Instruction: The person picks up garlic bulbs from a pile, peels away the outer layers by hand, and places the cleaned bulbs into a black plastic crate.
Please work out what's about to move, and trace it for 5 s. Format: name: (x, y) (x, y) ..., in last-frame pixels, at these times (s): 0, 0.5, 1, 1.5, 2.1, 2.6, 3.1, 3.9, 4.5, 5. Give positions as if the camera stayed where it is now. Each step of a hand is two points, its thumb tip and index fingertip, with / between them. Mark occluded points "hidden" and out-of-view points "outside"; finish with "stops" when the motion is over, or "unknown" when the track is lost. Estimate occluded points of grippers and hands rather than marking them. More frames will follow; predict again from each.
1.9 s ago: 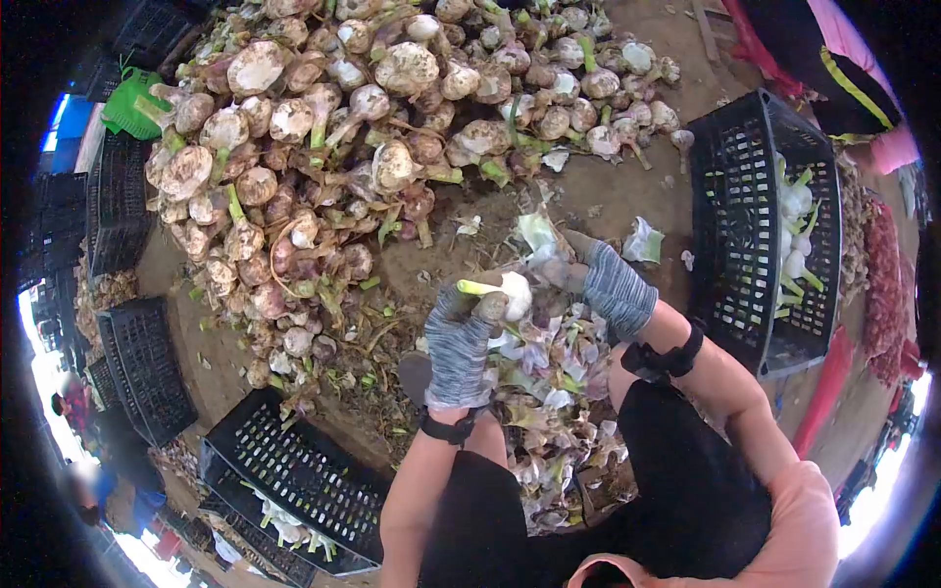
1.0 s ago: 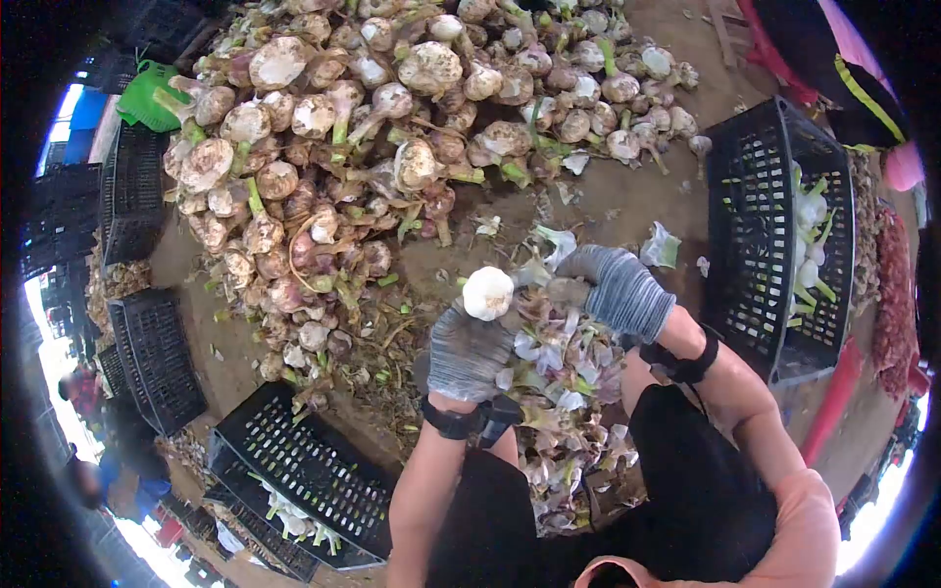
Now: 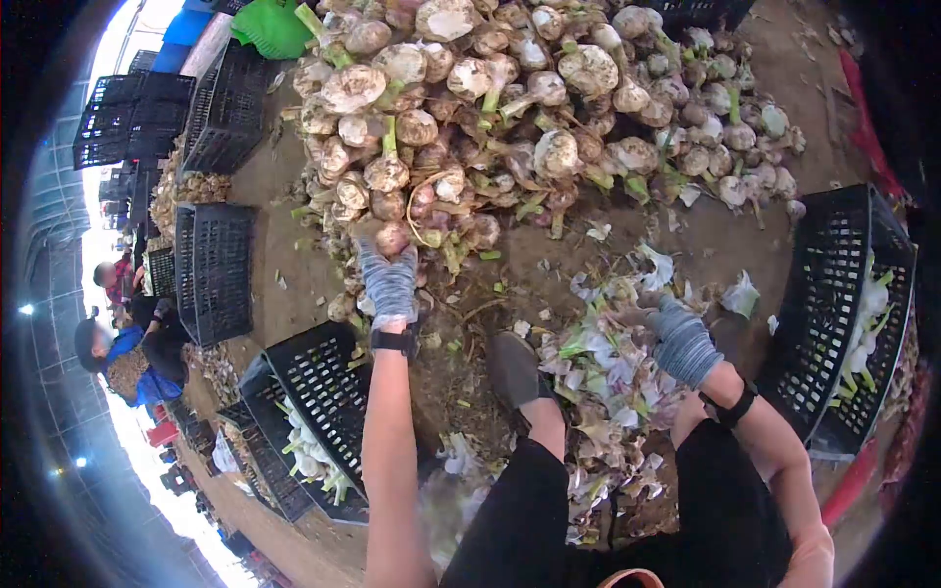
large garlic bulb with green stem: (391, 238) (610, 299) (636, 297) (614, 327) (614, 303) (643, 296) (650, 337) (614, 265) (637, 283) (888, 324)
left hand: (414, 252)/(379, 230) (628, 349)/(581, 284) (645, 344)/(610, 272) (592, 281)/(601, 271) (581, 265)/(620, 276) (653, 325)/(641, 286) (620, 321)/(625, 310) (566, 266)/(584, 264) (593, 271)/(610, 267) (467, 265)/(434, 250)
right hand: (639, 339)/(634, 307) (635, 292)/(629, 274) (662, 287)/(656, 278) (647, 320)/(639, 304) (632, 332)/(637, 316) (644, 336)/(641, 300) (682, 261)/(653, 267) (714, 305)/(714, 275) (684, 302)/(687, 261) (883, 343)/(875, 295)

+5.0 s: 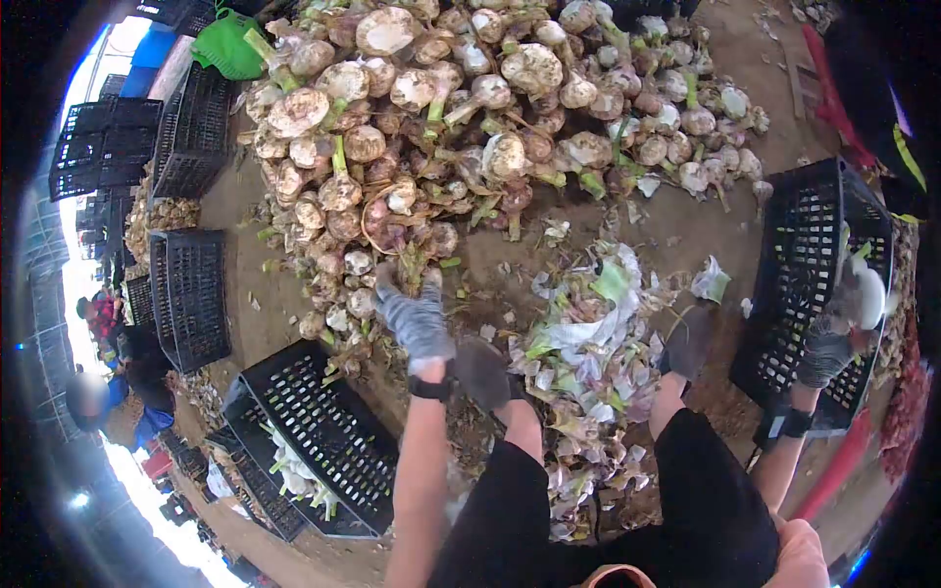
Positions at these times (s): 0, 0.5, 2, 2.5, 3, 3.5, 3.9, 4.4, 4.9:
garlic bulb with long green stem: (379, 220) (549, 293) (604, 307) (601, 288) (583, 305) (579, 311) (591, 266) (565, 302) (576, 295)
left hand: (424, 275)/(391, 263) (523, 319)/(521, 306) (593, 316)/(603, 285) (602, 298)/(603, 268) (554, 259)/(587, 283) (553, 275)/(591, 282) (563, 270)/(579, 260) (541, 295)/(561, 277) (549, 288)/(569, 275)
right hand: (863, 319)/(851, 271) (591, 335)/(590, 278) (621, 303)/(615, 284) (627, 290)/(618, 289) (607, 324)/(601, 306) (640, 293)/(613, 280) (601, 334)/(594, 305) (672, 344)/(625, 349) (616, 311)/(621, 300)

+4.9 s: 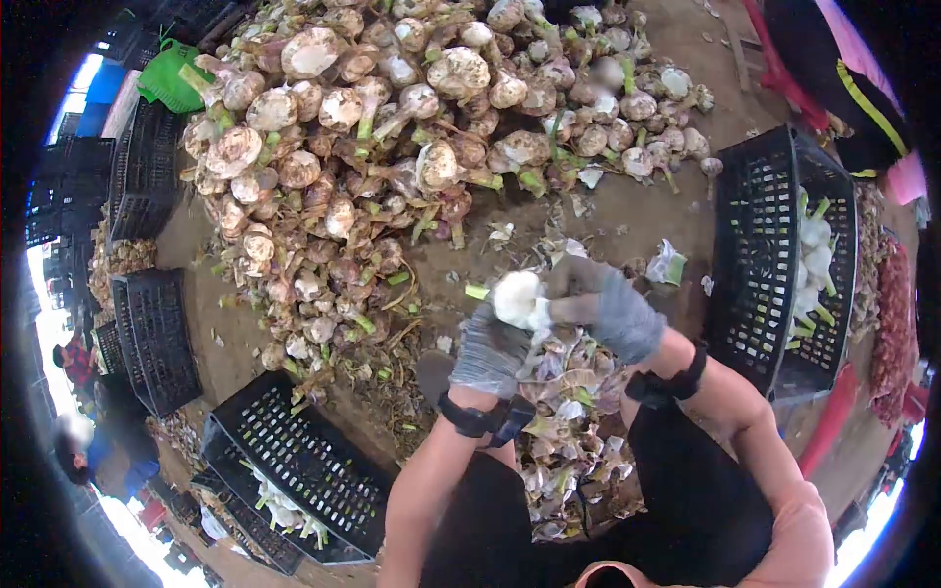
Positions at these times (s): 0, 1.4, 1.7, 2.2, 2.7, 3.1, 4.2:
garlic bulb with slender green stem: hidden (538, 316) (550, 299) (548, 299) (559, 297) (532, 303) (610, 250)
left hand: (493, 294)/(514, 278) (549, 327)/(533, 288) (579, 336)/(532, 267) (592, 329)/(551, 273) (587, 334)/(565, 280) (494, 280)/(539, 285) (596, 302)/(614, 273)
right hand: (560, 310)/(565, 298) (537, 326)/(535, 292) (572, 279)/(568, 280) (572, 285)/(566, 272) (582, 291)/(572, 273) (567, 317)/(560, 286) (633, 319)/(622, 235)

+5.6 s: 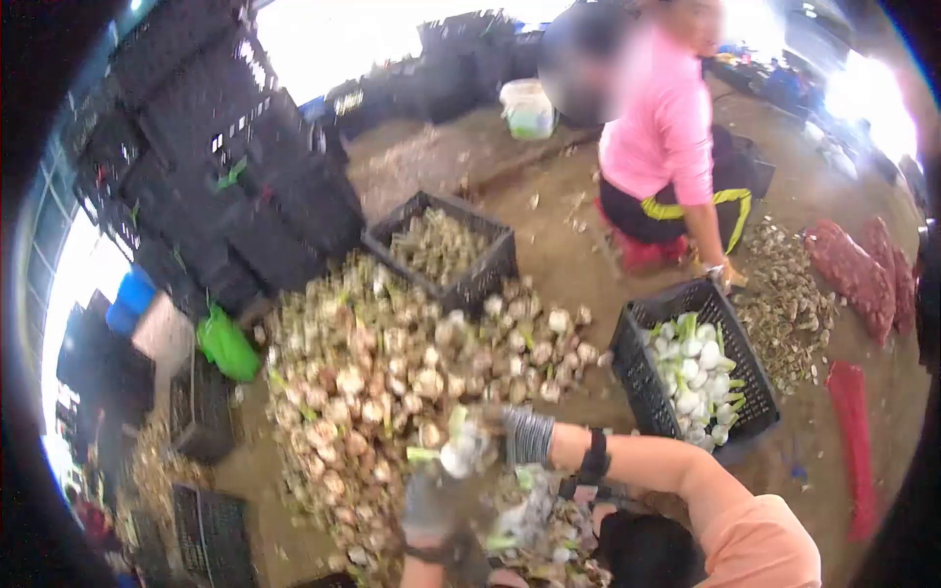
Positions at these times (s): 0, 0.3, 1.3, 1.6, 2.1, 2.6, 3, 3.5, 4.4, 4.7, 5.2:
garlic bulb with slender green stem: (462, 453) (445, 452) (476, 472) (476, 470) (477, 471) (477, 477) (475, 474) (487, 475) (524, 460) (663, 343) hidden
left hand: (458, 473)/(452, 457) (422, 453)/(433, 439) (460, 472)/(464, 461) (464, 473)/(466, 463) (467, 476)/(467, 468) (463, 481)/(474, 472) (457, 480)/(470, 472) (467, 475)/(483, 470) (502, 488)/(497, 478) (426, 544)/(414, 542) (447, 534)/(426, 522)
right hand: (472, 407)/(463, 421) (496, 397)/(476, 411) (488, 458)/(490, 459) (486, 460)/(490, 462) (492, 469)/(492, 462) (489, 469)/(480, 459) (505, 473)/(502, 470) (489, 479)/(499, 468) (524, 463)/(520, 460) (611, 430)/(613, 421) (494, 501)/(492, 486)

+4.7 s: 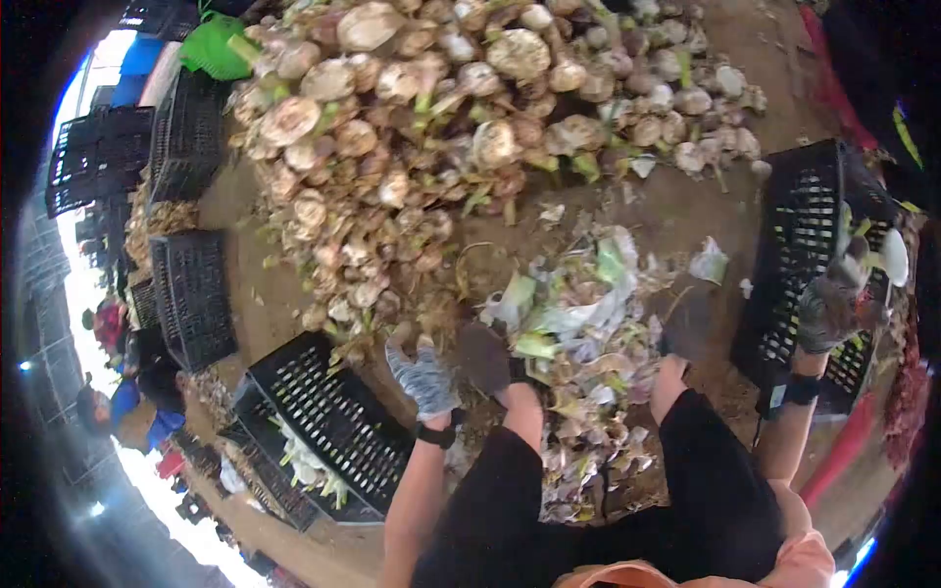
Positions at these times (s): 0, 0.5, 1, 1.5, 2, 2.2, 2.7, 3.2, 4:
garlic bulb with thick green stem: hidden (436, 301) (576, 284) (582, 285) (585, 293) (582, 292) (566, 285) (562, 293) (576, 291)
left hand: (433, 334)/(416, 324) (468, 314)/(442, 289) (597, 314)/(564, 255) (591, 310)/(589, 267) (604, 331)/(573, 259) (589, 323)/(567, 255) (532, 254)/(568, 257) (539, 266)/(569, 262) (561, 278)/(556, 269)
right hand: (769, 291)/(771, 275) (577, 314)/(578, 277) (611, 264)/(603, 253) (606, 274)/(600, 262) (607, 275)/(606, 259) (611, 282)/(606, 265) (605, 303)/(595, 273) (596, 299)/(597, 271) (612, 292)/(605, 259)

